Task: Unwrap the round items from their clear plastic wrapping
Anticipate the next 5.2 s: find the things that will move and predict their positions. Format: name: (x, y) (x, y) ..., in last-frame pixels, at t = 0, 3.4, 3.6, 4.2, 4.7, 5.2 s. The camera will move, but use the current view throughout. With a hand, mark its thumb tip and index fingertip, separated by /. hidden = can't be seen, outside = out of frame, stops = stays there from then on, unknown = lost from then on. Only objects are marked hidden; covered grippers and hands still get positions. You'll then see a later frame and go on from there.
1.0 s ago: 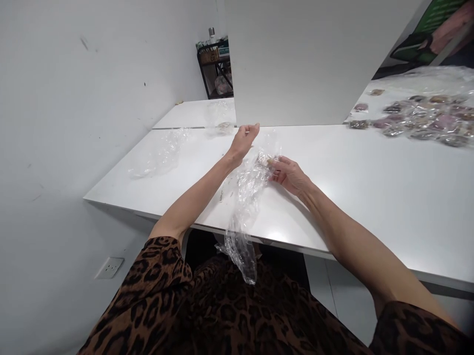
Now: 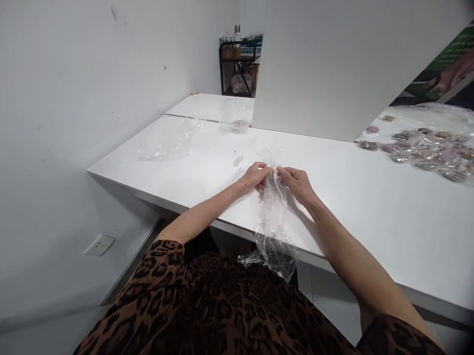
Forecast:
clear plastic wrap: (274, 222) hidden hidden (268, 130) (221, 114) (137, 122)
round items in small packets: (274, 176) (268, 174) (263, 168) (267, 180) stops
left hand: (274, 168)/(269, 169) (276, 171)/(277, 145) (286, 177)/(289, 165) (262, 143)/(245, 120) (196, 95)/(203, 100) (189, 118)/(170, 110)

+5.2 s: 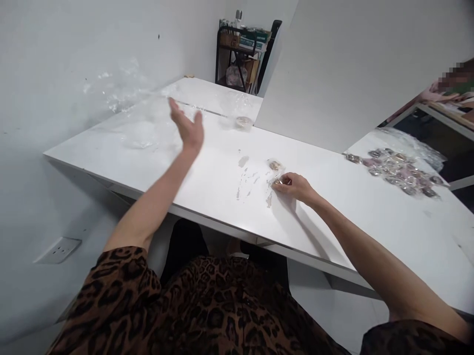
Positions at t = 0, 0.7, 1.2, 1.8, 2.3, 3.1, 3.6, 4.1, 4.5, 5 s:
clear plastic wrap: (122, 99) (144, 118) stops
round items in small packets: (280, 183) (273, 166) (330, 192) hidden hidden hidden hidden hidden hidden hidden
clear plastic wrap: (242, 121) (242, 121) (242, 121) (242, 121) (242, 121) (257, 127) (277, 179) (286, 183) (278, 176) (270, 170)
round items in small packets: (243, 122) (243, 122) (243, 122) (243, 122) (243, 122) (258, 126) (283, 182) (294, 183) (280, 179) (272, 172)
left hand: (196, 106)/(172, 91) (240, 151)/(237, 130) (239, 150)/(238, 132) (236, 149)/(236, 134) (235, 146)/(235, 135) (253, 123)/(251, 127) (278, 165)/(271, 150) (282, 176)/(275, 172) (273, 162)/(266, 163) (270, 149)/(263, 155)
right hand: (273, 186)/(281, 183) (268, 170)/(277, 165) (321, 182)/(328, 188) (334, 162)/(343, 165) (256, 190)/(252, 190) (270, 175)/(266, 174) (291, 166)/(286, 173) unknown

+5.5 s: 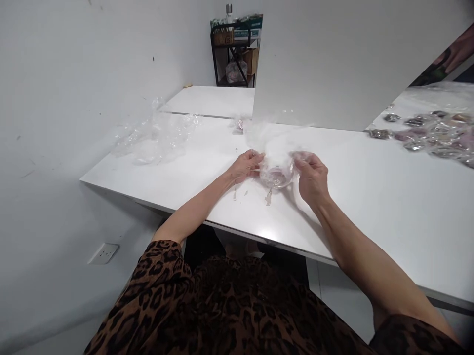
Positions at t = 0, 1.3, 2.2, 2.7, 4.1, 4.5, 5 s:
clear plastic wrap: (278, 158) (256, 192) (272, 189) (283, 129) (207, 184) (210, 196) (221, 203)
round items in small packets: (276, 177) (244, 177) (273, 176) (286, 171) (281, 158) (318, 161) (407, 135)
left hand: (268, 151)/(257, 158) (253, 149)/(246, 148) (266, 133)/(270, 127) (265, 48)/(283, 35) (160, 152)/(160, 143) (164, 159)/(166, 149) (184, 167)/(184, 158)
right hand: (294, 157)/(295, 157) (248, 181)/(245, 177) (286, 149)/(286, 157) (285, 147)/(284, 157) (279, 166)/(293, 169) (315, 173)/(326, 174) (401, 133)/(412, 135)

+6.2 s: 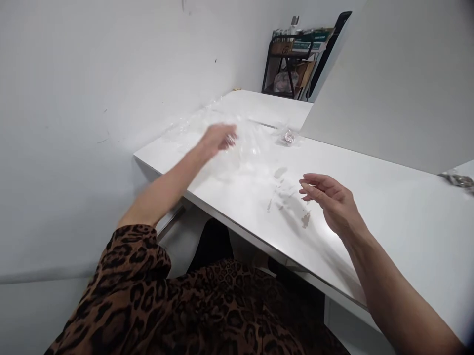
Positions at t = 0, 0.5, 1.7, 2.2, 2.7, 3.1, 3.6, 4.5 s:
clear plastic wrap: (241, 153) (214, 131) stops
clear plastic wrap: (288, 137) (288, 137) (325, 181) (326, 185) (321, 187) (338, 190) (356, 185) (383, 194)
round items in small packets: (288, 138) (288, 138) (327, 184) (330, 185) (326, 188) (329, 202) (335, 200) (362, 210)
left hand: (241, 125)/(235, 131) (268, 129)/(262, 112) (330, 192)/(325, 178) (331, 190)/(312, 181) (325, 187)/(311, 181) (322, 203)/(319, 198) (342, 210)/(329, 189) (370, 231)/(353, 213)
right hand: (302, 187)/(303, 178) (296, 191)/(293, 191) (358, 171)/(348, 174) (352, 172)/(353, 185) (367, 170)/(341, 176) (368, 168)/(369, 177) (396, 163)/(396, 169) (448, 169)/(440, 177)

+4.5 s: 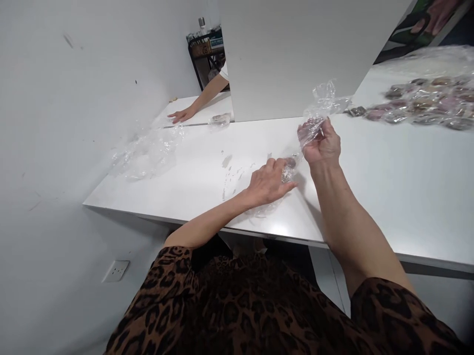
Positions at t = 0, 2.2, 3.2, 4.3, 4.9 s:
clear plastic wrap: (304, 148) (266, 153) (127, 136) (138, 152) (138, 152)
round items in small packets: (288, 168) (256, 174) (257, 171) hidden hidden
left hand: (298, 182)/(284, 174) (278, 102)/(280, 109) (149, 149)/(125, 135) (220, 158)/(223, 150) (222, 160)/(228, 153)
right hand: (326, 113)/(323, 121) (257, 149)/(256, 145) (244, 174)/(250, 157) unknown

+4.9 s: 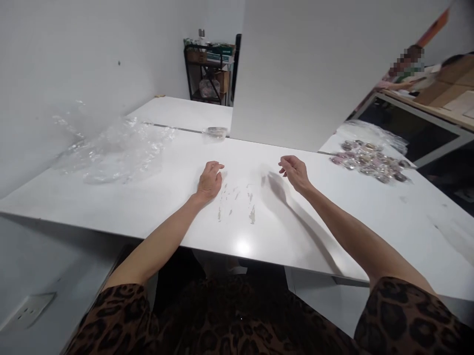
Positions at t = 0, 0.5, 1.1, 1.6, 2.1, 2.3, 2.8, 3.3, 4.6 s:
plastic-wrapped bundle of round items: (216, 132) (216, 132) (226, 144) (238, 189) (256, 194) (267, 191) (270, 196) (257, 187) (256, 194)
left hand: (218, 174)/(225, 168) (216, 173)/(223, 167) (214, 160)/(211, 151) (241, 178)/(234, 168) (247, 170)/(242, 166) (254, 187)/(248, 165) (223, 158)/(227, 166) (217, 159)/(219, 161) (245, 169)/(228, 142)
right hand: (280, 160)/(281, 162) (220, 140)/(227, 132) (238, 150)/(243, 149) (254, 187)/(255, 185) unknown

